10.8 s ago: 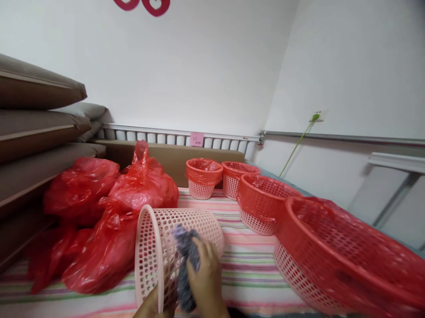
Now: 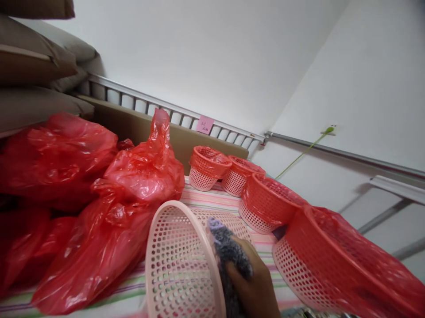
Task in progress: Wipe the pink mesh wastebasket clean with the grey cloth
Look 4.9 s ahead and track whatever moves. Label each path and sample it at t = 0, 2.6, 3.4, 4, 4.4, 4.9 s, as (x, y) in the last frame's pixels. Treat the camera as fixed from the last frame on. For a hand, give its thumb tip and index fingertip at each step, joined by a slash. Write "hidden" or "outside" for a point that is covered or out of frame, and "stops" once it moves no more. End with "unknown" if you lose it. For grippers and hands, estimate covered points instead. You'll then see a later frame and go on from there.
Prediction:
grey cloth: (229, 258) (279, 315) outside outside (307, 315) outside
right hand: (231, 261)/(226, 238) (294, 310)/(287, 281) outside outside/(276, 305) (313, 299)/(307, 276) (295, 300)/(288, 278)

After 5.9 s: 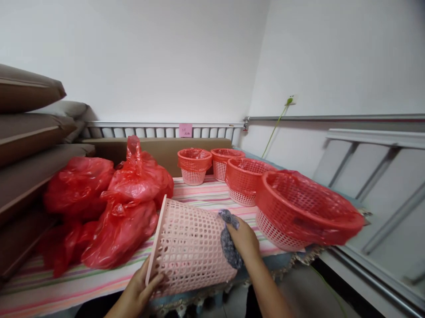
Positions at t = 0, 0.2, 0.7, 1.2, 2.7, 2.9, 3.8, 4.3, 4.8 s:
pink mesh wastebasket: (191, 247) (184, 250) (187, 239) (191, 239) (184, 237) (177, 239) (170, 234) (165, 239) (167, 236)
grey cloth: (230, 239) (225, 242) (222, 234) (229, 233) (229, 251) (216, 251) (174, 196) (177, 237) (175, 209)
left hand: (163, 271)/(165, 249) (166, 231)/(168, 227) (168, 262)/(170, 241) (169, 272)/(174, 251) unknown
right hand: (230, 223)/(229, 219) (228, 227)/(229, 219) (224, 219)/(225, 212) (228, 217)/(228, 215) (226, 224)/(225, 221) (211, 232)/(213, 228) (163, 191)/(166, 189) (174, 210)/(179, 211) unknown

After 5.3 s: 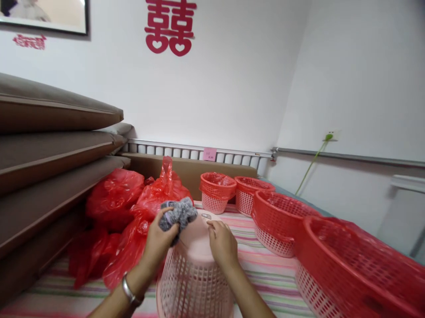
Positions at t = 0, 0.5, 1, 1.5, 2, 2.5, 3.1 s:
pink mesh wastebasket: (197, 269) (195, 268) (203, 275) (199, 279) (204, 270) (200, 253) (200, 262)
grey cloth: (178, 216) (197, 207) (192, 242) (202, 253) (231, 237) (217, 244) (221, 226)
left hand: (178, 223)/(177, 210) (196, 209)/(194, 207) (196, 264)/(197, 245) (203, 229)/(210, 227) (201, 235)/(204, 224) (195, 250)/(202, 238) (200, 249)/(202, 236)
right hand: (213, 226)/(207, 222) (206, 233)/(203, 228) (207, 225)/(202, 226) (200, 257)/(205, 224) (233, 249)/(233, 217) (225, 253)/(218, 240) (225, 218)/(224, 212)

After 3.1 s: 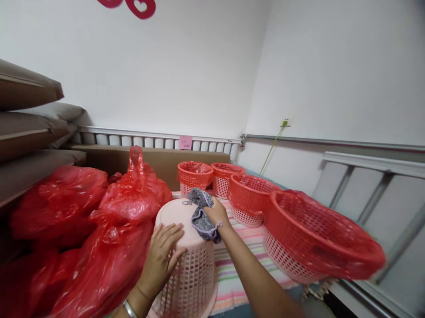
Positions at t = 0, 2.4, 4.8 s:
pink mesh wastebasket: (185, 261) (182, 257) (192, 281)
grey cloth: (204, 216) hidden (220, 278)
left hand: (183, 247)/(185, 232) (182, 252)/(184, 236) (210, 312)/(202, 281)

